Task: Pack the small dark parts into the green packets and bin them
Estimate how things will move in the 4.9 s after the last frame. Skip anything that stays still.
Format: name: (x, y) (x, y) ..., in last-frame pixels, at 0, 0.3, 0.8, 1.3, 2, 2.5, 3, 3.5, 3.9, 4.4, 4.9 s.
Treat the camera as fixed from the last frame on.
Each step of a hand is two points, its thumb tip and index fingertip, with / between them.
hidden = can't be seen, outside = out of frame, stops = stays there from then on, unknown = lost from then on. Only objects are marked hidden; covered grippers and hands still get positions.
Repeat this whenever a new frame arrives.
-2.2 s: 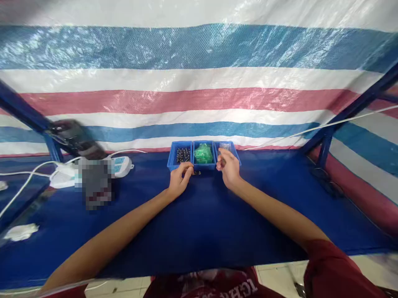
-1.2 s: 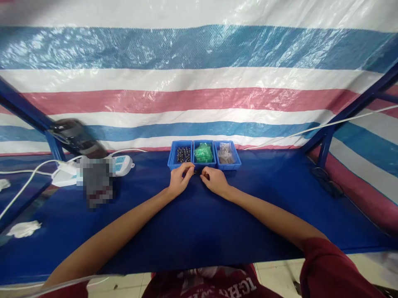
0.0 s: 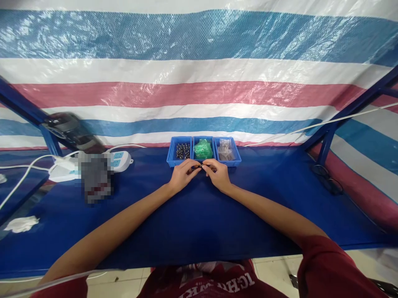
right hand: (204, 166)/(203, 164) (204, 166)/(203, 165) (204, 165)/(203, 168) (203, 167)/(204, 172) stops

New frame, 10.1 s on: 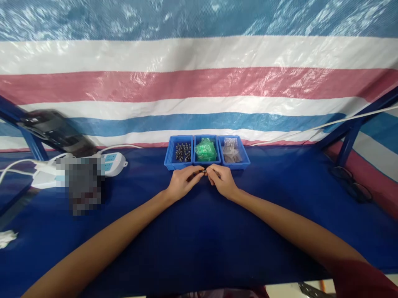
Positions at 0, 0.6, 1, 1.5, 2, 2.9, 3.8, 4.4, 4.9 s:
right hand: (208, 169)/(209, 180) (207, 170)/(206, 178) (207, 171)/(206, 177) (207, 170)/(206, 177) (208, 169)/(207, 175) (205, 173)/(203, 171) (202, 177)/(202, 174) (206, 172)/(206, 170) (206, 172)/(203, 171)

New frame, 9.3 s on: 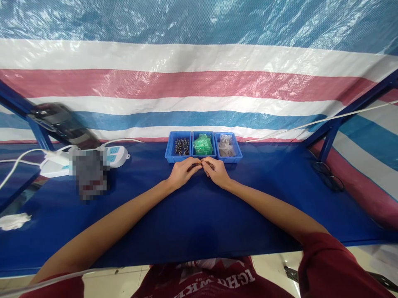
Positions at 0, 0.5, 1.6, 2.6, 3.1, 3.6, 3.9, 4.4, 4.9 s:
small dark part: (201, 161) (202, 163) (199, 162) (197, 165) (197, 167) (197, 168) (197, 168) (197, 168) (200, 166)
left hand: (200, 168)/(201, 163) (201, 168)/(201, 164) (198, 164)/(197, 162) (195, 164)/(192, 171) stops
right hand: (203, 163)/(200, 166) (202, 163)/(199, 167) (202, 164)/(201, 167) (201, 167)/(200, 167) (198, 172)/(198, 170) stops

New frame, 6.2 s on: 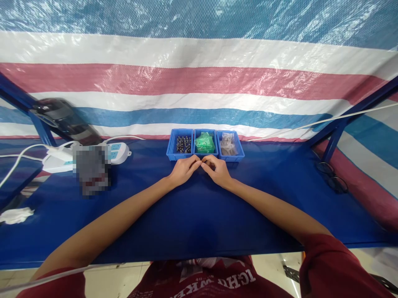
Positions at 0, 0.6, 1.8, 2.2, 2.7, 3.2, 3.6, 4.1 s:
small dark part: (201, 161) (201, 159) (195, 157) stops
left hand: (200, 162)/(199, 166) (199, 163)/(201, 161) (195, 161)/(197, 158) (195, 160)/(196, 159) (194, 161)/(195, 159) (194, 160)/(196, 158) (192, 159)/(198, 156) (193, 160)/(200, 157)
right hand: (203, 164)/(202, 164) (203, 163)/(202, 162) (217, 159)/(216, 144) (213, 164)/(209, 149) (207, 171)/(197, 172) (213, 172)/(216, 184) (213, 172)/(213, 179) (215, 163)/(205, 158)

